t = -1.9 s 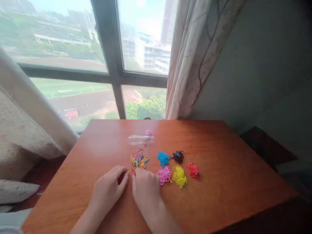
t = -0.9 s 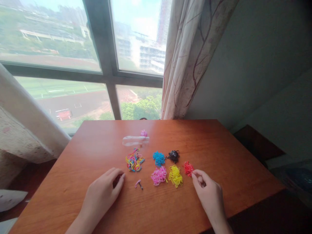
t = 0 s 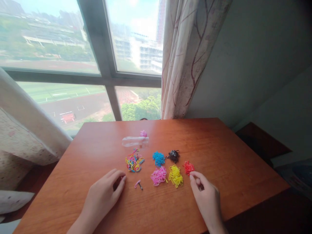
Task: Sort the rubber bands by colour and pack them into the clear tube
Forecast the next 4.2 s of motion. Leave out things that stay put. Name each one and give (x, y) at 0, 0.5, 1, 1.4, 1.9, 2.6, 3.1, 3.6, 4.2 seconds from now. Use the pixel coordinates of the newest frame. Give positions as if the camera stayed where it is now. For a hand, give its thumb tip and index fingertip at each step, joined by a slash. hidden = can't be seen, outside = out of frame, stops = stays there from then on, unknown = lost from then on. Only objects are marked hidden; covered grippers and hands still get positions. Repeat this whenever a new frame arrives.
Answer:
pink rubber band: (137, 183) (137, 183) (136, 183) (150, 174) (153, 172) hidden hidden hidden hidden
black rubber band: (141, 187) (141, 188) (139, 187) (145, 193) (146, 195) (175, 157) (176, 154) hidden hidden
left hand: (124, 179)/(125, 181) (133, 185)/(135, 189) (133, 183)/(132, 187) (145, 175)/(147, 179) (150, 172)/(150, 176) (129, 176)/(131, 177) (129, 177)/(131, 177) (126, 175)/(129, 173) (126, 175)/(128, 175)
right hand: (191, 177)/(190, 177) (147, 192)/(144, 191) (146, 190)/(142, 195) (151, 195)/(147, 201) (154, 198)/(149, 202) (179, 159)/(177, 161) (178, 157)/(177, 157) (146, 177)/(142, 179) (145, 175)/(141, 176)

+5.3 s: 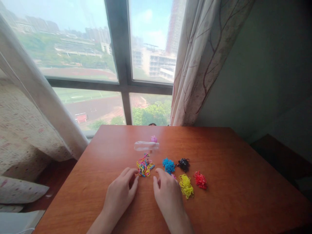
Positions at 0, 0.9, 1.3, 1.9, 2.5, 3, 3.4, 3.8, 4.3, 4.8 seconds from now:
red rubber band: hidden hidden hidden hidden hidden (143, 187) (143, 186) (142, 185) (144, 187) (149, 187)
left hand: (137, 177)/(139, 175) (134, 183)/(141, 173) (133, 185)/(136, 183) (133, 184)/(135, 183) (133, 184)/(135, 182) (134, 192)/(144, 187) (136, 188)/(140, 187) (134, 185)/(138, 183) (137, 187)/(142, 178) (136, 188)/(141, 189)
right hand: (159, 177)/(155, 175) (152, 182)/(146, 176) (146, 187)/(144, 179) (145, 187)/(143, 189) (148, 188)/(144, 190) (148, 191)/(144, 192) (149, 189)/(145, 191) (148, 188)/(144, 190) (147, 190)/(143, 192) (155, 190)/(151, 194)

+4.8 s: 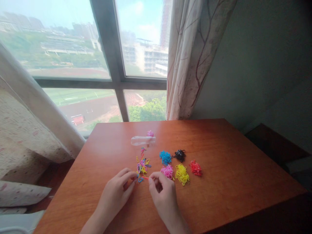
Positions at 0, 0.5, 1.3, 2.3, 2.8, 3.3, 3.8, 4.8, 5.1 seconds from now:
red rubber band: (146, 177) (198, 172) hidden hidden hidden hidden hidden hidden hidden
blue rubber band: (138, 174) (139, 172) (150, 166) hidden hidden hidden hidden hidden hidden
left hand: (134, 180)/(138, 180) (135, 179)/(139, 177) (146, 171)/(149, 173) (154, 157)/(153, 161) (137, 177)/(138, 180) (135, 178)/(138, 180) stops
right hand: (151, 179)/(148, 184) (201, 175)/(200, 176) (172, 189)/(167, 189) (162, 196)/(157, 200) (157, 193)/(153, 197) (148, 181)/(144, 181) (148, 179)/(145, 182) (158, 165)/(156, 167) (147, 178)/(146, 178)

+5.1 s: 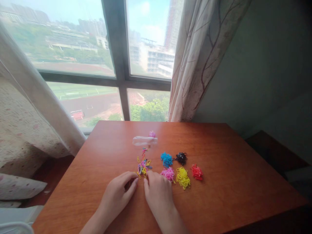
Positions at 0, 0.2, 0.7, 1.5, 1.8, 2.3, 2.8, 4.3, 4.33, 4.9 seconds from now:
yellow rubber band: hidden (145, 174) (156, 178) (185, 183) hidden hidden hidden hidden hidden hidden
red rubber band: hidden hidden hidden hidden hidden hidden (143, 176) (202, 179) (202, 179) hidden
left hand: (137, 181)/(139, 182) (137, 180)/(139, 182) (137, 180)/(139, 182) (138, 181)/(140, 182) (137, 181)/(140, 181) (136, 180)/(139, 181) (132, 178)/(134, 176) (131, 175)/(132, 175) stops
right hand: (148, 180)/(147, 179) (149, 180)/(146, 181) (161, 183)/(156, 184) (186, 183)/(180, 182) (154, 189)/(150, 192) (146, 179)/(142, 181) (147, 180)/(142, 180) (206, 181)/(204, 180) (205, 182)/(204, 182) (205, 184)/(204, 188)

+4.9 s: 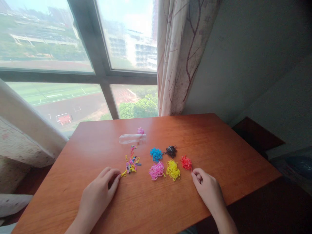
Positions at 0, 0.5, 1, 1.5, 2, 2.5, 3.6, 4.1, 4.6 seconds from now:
yellow rubber band: (123, 174) (124, 174) (126, 169) (151, 166) (174, 164) hidden hidden hidden hidden
left hand: (118, 176)/(120, 177) (118, 176)/(120, 177) (124, 170)/(125, 172) (153, 155)/(155, 157) (171, 167)/(175, 167) (135, 169)/(137, 169) (121, 179)/(123, 180) (121, 179)/(123, 179) (121, 181)/(125, 181)
right hand: (193, 174)/(193, 177) (176, 179)/(175, 184) (146, 199)/(147, 208) (142, 205)/(142, 213) (141, 207)/(143, 214) (148, 201)/(143, 208) (175, 177)/(172, 180) (145, 189)/(141, 194) (136, 179)/(133, 177)

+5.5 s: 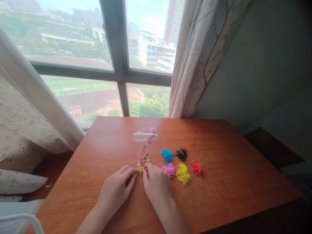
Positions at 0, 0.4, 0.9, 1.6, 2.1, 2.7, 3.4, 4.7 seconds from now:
yellow rubber band: hidden hidden hidden (142, 172) (151, 173) (196, 174) (190, 173) hidden
yellow rubber band: hidden hidden hidden hidden (134, 172) (138, 170) (137, 173) (185, 168)
left hand: (135, 176)/(138, 175) (135, 176)/(139, 175) (135, 176)/(138, 175) (136, 176)/(138, 176) (135, 174)/(138, 171) (138, 174)/(137, 175) (137, 176)/(137, 176) (182, 169)/(181, 170)
right hand: (147, 171)/(145, 171) (147, 172)/(145, 173) (147, 172)/(144, 173) (147, 173)/(144, 174) (157, 174)/(152, 176) (199, 177)/(198, 177) (193, 176)/(191, 174) (175, 195)/(171, 200)

